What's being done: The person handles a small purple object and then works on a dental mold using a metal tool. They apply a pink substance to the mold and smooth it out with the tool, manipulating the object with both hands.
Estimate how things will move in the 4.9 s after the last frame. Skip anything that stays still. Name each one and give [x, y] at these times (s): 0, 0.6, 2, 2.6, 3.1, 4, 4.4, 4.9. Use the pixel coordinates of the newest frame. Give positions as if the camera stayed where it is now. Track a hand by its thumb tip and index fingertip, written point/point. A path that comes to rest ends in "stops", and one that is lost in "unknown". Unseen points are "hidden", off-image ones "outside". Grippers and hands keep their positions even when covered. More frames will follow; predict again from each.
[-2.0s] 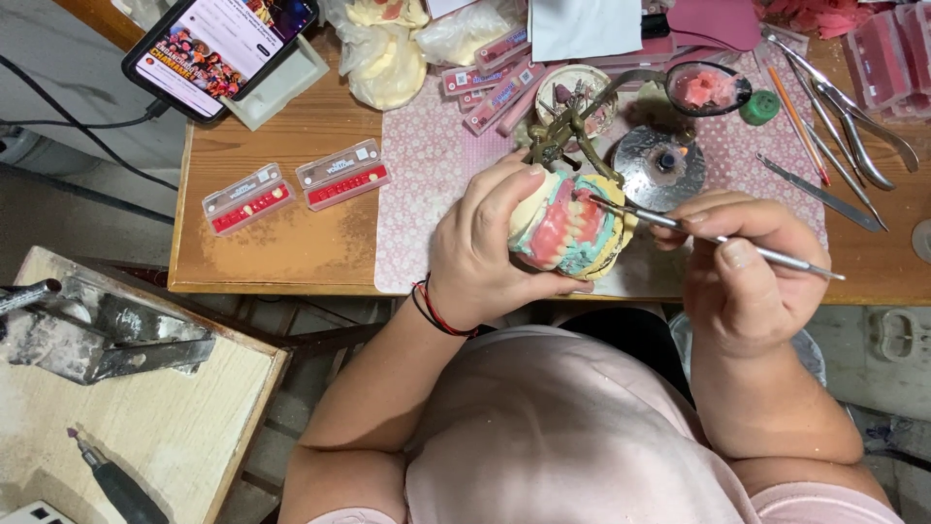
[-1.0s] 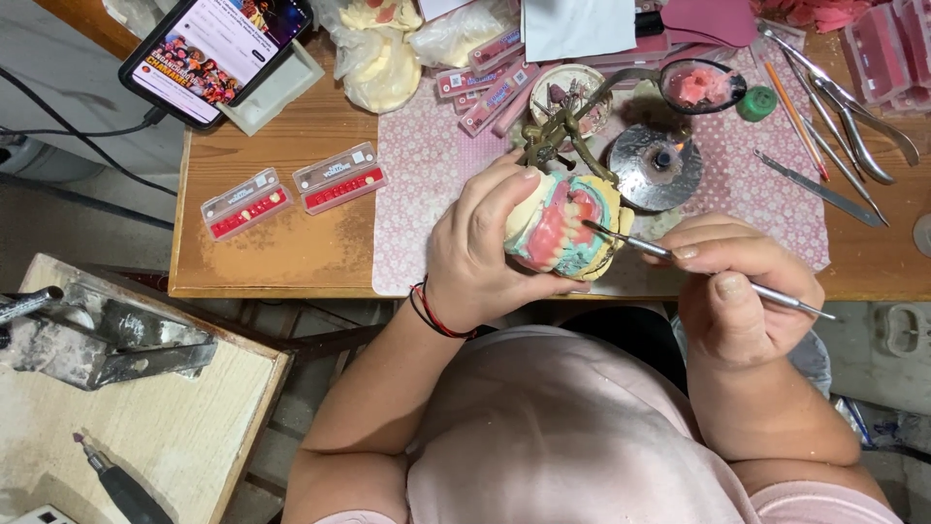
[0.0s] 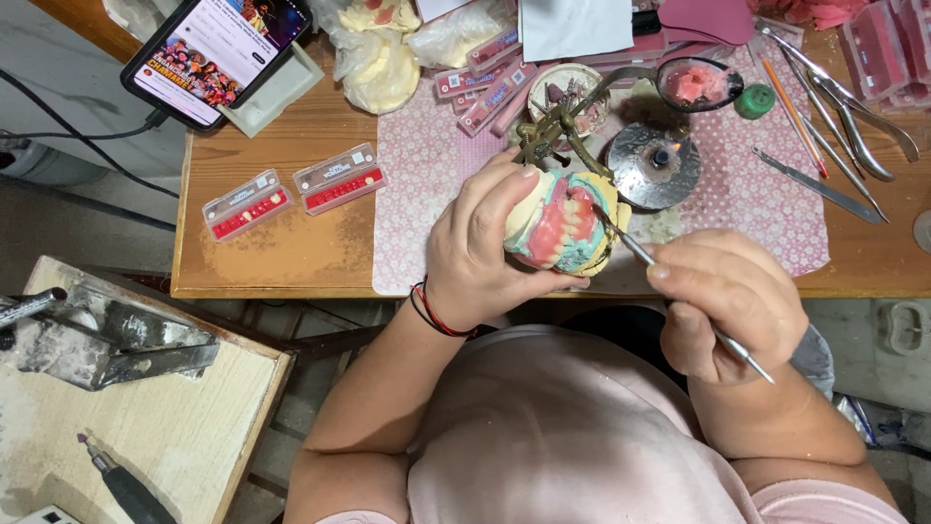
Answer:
metal wax spatula tool: [682, 291] [743, 270] [764, 178] [755, 175] [751, 223] [699, 256] [684, 262] [680, 264]
right hand: [682, 310]/[656, 277] [766, 291]/[720, 261] [761, 157]/[740, 162] [764, 158]/[743, 163] [772, 213]/[735, 214] [710, 263]/[682, 253] [701, 272]/[665, 251] [701, 282]/[665, 254]

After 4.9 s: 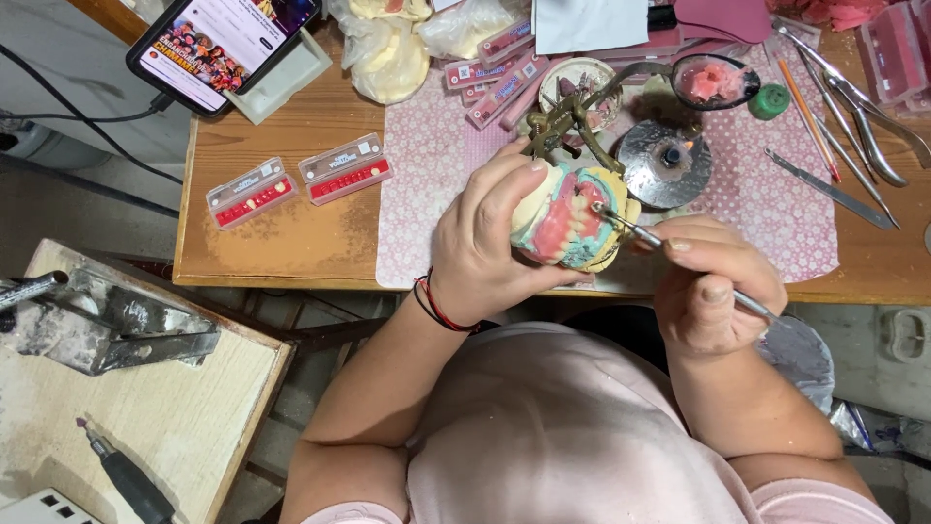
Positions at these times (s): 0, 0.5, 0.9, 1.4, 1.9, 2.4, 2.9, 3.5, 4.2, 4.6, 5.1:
metal wax spatula tool: [688, 263] [682, 265] [662, 288] [655, 291] [689, 302] [810, 139] [804, 136] [788, 134] [784, 135] [783, 132] [763, 166]
right hand: [710, 282]/[673, 252] [695, 287]/[662, 248] [667, 328]/[642, 269] [646, 328]/[636, 268] [691, 330]/[658, 281] [816, 118]/[793, 120] [802, 119]/[774, 113] [800, 126]/[773, 112] [795, 127]/[769, 114] [805, 122]/[772, 114] [798, 164]/[773, 161]

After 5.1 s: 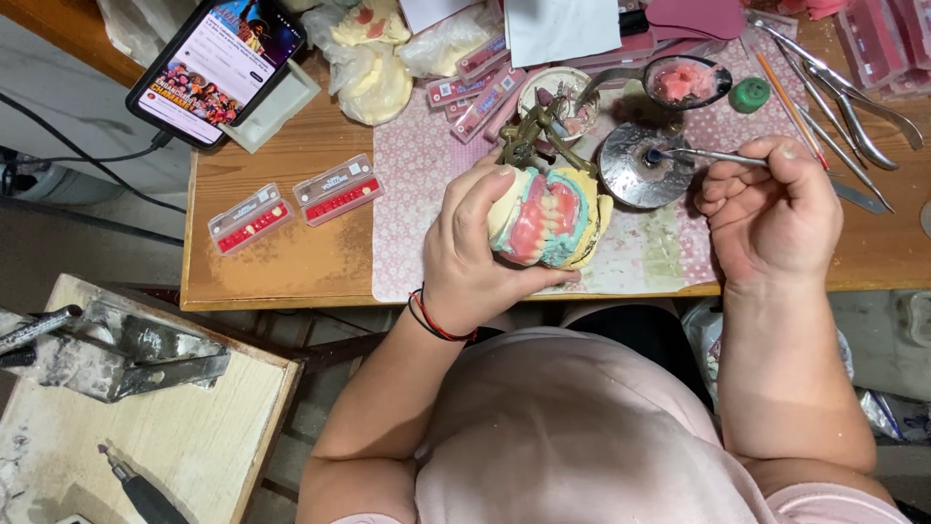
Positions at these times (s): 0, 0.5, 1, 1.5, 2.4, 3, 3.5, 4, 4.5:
metal wax spatula tool: [742, 160] [742, 160] [742, 163] [674, 234] [672, 247] [688, 263] [651, 296] [638, 302] [634, 325]
right hand: [775, 156]/[750, 154] [775, 157]/[754, 156] [778, 159]/[752, 158] [700, 236]/[675, 227] [698, 249]/[669, 240] [707, 269]/[676, 254] [649, 335]/[630, 279] [624, 332]/[615, 280] [620, 366]/[610, 304]

